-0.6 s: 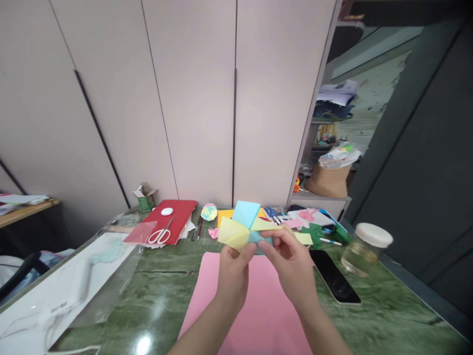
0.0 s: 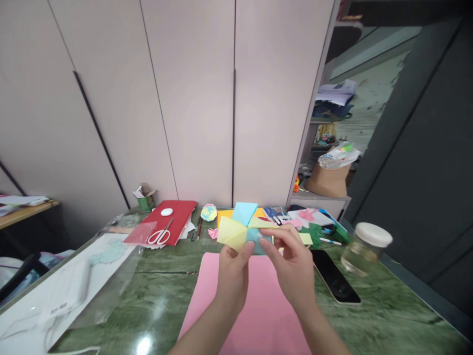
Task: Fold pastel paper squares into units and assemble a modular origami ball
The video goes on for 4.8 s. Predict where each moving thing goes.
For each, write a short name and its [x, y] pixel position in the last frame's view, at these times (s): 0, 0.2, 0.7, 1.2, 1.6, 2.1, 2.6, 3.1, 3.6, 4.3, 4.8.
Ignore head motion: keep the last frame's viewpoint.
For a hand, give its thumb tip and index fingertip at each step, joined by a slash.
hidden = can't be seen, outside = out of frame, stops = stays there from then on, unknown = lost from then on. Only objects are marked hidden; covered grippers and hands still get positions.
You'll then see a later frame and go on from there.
yellow and blue modular origami assembly: [246, 230] [245, 229] [241, 228] [244, 231] [233, 226] [237, 227] [243, 231] [241, 225] [236, 226] [241, 224] [244, 225]
left hand: [253, 240]/[250, 224] [254, 242]/[250, 223] [247, 235]/[248, 226] [252, 240]/[251, 234] [236, 225]/[236, 214] [240, 226]/[242, 218] [249, 235]/[247, 219] [254, 241]/[242, 218] [246, 236]/[234, 223] [250, 237]/[241, 228] [252, 242]/[246, 249]
right hand: [261, 240]/[261, 235] [262, 240]/[262, 240] [263, 238]/[263, 235] [265, 237]/[265, 244] [275, 232]/[275, 239] [296, 233]/[292, 228] [264, 242]/[267, 235] [264, 243]/[262, 242] [265, 242]/[267, 233] [255, 256]/[245, 250] [256, 259]/[245, 259]

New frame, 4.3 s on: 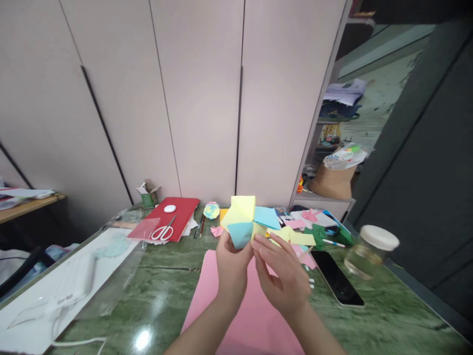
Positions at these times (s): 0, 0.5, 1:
left hand: [256, 236]/[247, 227] [258, 241]/[252, 247] [259, 242]/[252, 250]
right hand: [261, 254]/[252, 249] [263, 258]/[252, 257] [263, 258]/[254, 259]

